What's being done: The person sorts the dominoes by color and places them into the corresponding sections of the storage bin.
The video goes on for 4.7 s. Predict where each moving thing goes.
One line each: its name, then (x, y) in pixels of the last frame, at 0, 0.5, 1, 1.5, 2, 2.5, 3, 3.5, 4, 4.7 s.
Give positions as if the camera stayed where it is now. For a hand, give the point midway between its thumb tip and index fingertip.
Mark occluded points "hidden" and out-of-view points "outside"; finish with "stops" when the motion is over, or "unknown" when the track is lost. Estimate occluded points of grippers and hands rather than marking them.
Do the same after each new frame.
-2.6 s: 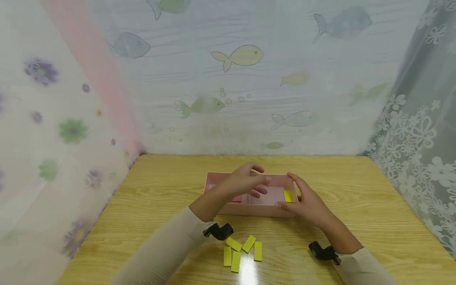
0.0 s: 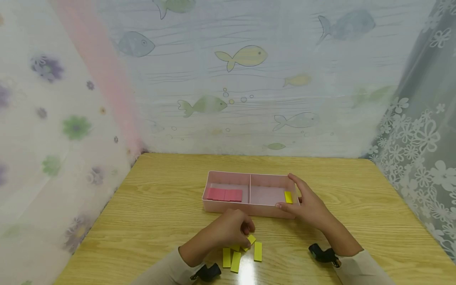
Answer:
yellow domino: (249, 241) (249, 239) (249, 236) (250, 232) (251, 226) (253, 219) (253, 211) (254, 199) (258, 190) (269, 186)
left hand: (250, 241) (248, 239) (250, 236) (251, 230) (252, 224) (254, 218) (254, 209) (254, 196) (258, 188) (268, 183)

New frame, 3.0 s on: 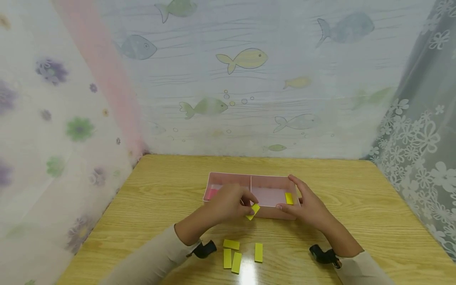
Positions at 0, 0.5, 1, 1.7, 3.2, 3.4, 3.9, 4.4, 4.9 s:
yellow domino: (254, 211) (254, 199) (259, 191) (270, 187) (281, 190) (281, 191) (283, 193) (285, 196) (283, 197)
left hand: (254, 210) (254, 197) (259, 189) (269, 184) (279, 189) stops

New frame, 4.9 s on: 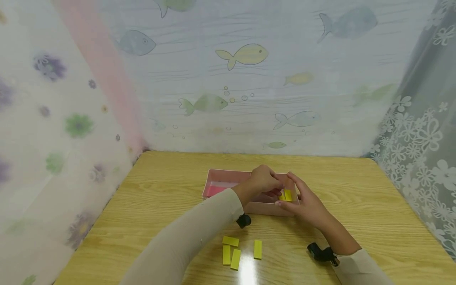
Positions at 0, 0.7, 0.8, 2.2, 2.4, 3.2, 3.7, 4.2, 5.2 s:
left hand: (281, 188) (286, 179) (285, 178) (284, 177) (283, 176) (271, 178) (266, 199) (263, 220) (257, 241)

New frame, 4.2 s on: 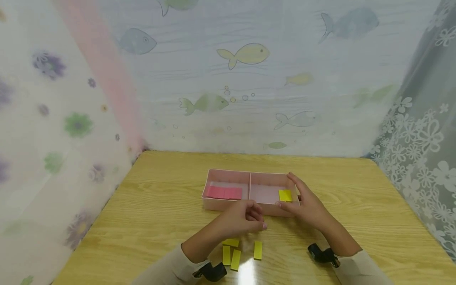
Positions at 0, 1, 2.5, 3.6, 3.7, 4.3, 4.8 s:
yellow domino: (258, 250) (257, 248) (256, 238) (259, 229) (259, 227) (262, 214) (266, 202)
left hand: (263, 220) (257, 242) (254, 238) (259, 226) (259, 223) (263, 212) (265, 199)

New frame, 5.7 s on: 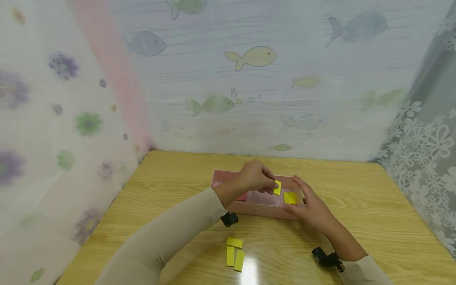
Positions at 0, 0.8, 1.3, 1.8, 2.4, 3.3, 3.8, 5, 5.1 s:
yellow domino: (277, 188) (280, 189) (280, 192) (280, 193) (279, 198) (277, 199) (277, 197) (281, 198) (281, 198)
left hand: (275, 186) (278, 186) (277, 188) (278, 189) (277, 187) (282, 181) stops

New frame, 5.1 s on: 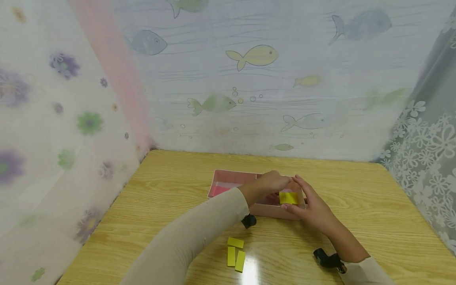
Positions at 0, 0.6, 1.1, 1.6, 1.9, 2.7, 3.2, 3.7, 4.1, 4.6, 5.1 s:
left hand: (286, 184) (290, 179) (286, 175) (264, 179) (254, 189) (243, 228) (239, 235) (235, 240) (236, 239) (236, 239) (238, 235)

